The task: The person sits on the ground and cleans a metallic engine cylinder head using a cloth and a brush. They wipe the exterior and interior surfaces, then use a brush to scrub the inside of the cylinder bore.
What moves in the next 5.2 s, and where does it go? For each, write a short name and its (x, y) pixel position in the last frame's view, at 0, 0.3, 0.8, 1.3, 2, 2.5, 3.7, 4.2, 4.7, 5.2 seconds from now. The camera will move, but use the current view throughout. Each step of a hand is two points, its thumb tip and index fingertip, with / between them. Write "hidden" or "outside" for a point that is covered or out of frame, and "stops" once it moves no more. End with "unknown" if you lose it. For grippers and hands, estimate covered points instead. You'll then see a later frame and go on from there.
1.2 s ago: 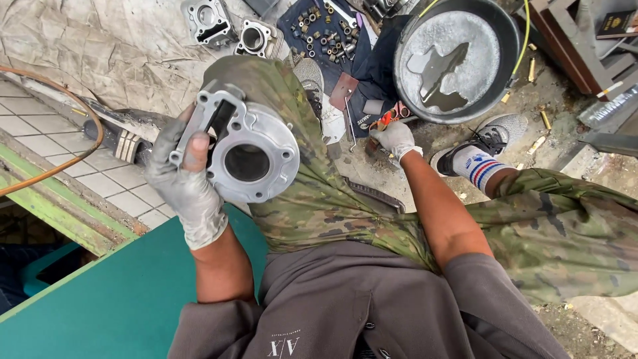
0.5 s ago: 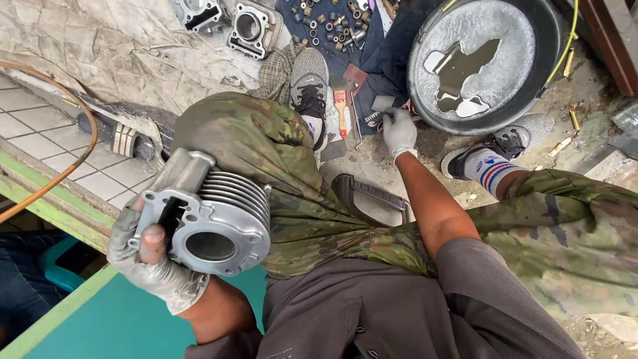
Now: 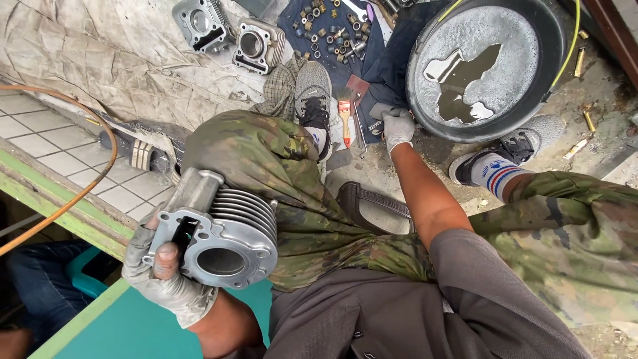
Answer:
silver finned engine cylinder block: (216, 235) (232, 222) (293, 229) (310, 213) (302, 204) (306, 202) (310, 197) (310, 205) (310, 204) (302, 191)
small grey sandpaper piece: (380, 111) (370, 111) (365, 203) hidden hidden hidden hidden (342, 234) (352, 223) (352, 225)
left hand: (169, 246)/(151, 227) (195, 217)/(179, 195) (275, 215)/(245, 185) (297, 191)/(278, 161) (299, 175)/(288, 144) (312, 165)/(304, 137) (312, 157)/(306, 130) (314, 166)/(307, 136) (318, 164)/(308, 134) (305, 155)/(297, 128)
right hand: (384, 113)/(388, 114) (374, 103)/(374, 99) (365, 190)/(363, 178) (335, 269)/(327, 253) (318, 253)/(324, 201) (347, 248)/(340, 199) (329, 226)/(332, 170) (336, 243)/(337, 206) (352, 233)/(352, 203) (360, 236)/(348, 223)

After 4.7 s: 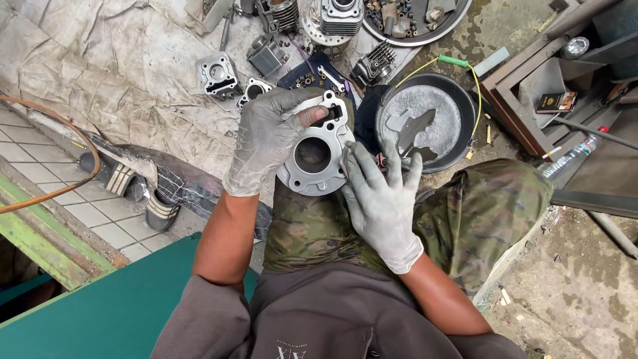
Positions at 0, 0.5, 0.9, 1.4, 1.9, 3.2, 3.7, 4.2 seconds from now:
small grey sandpaper piece: (346, 160) (345, 166) (335, 145) (341, 161) (334, 135) (336, 167) (337, 142) (335, 162)
right hand: (342, 183)/(344, 153) (347, 192)/(339, 174) (325, 200)/(339, 150) (334, 209)/(346, 154) (330, 191)/(343, 136) (337, 207)/(344, 157) (338, 190)/(346, 138) (338, 212)/(342, 155)

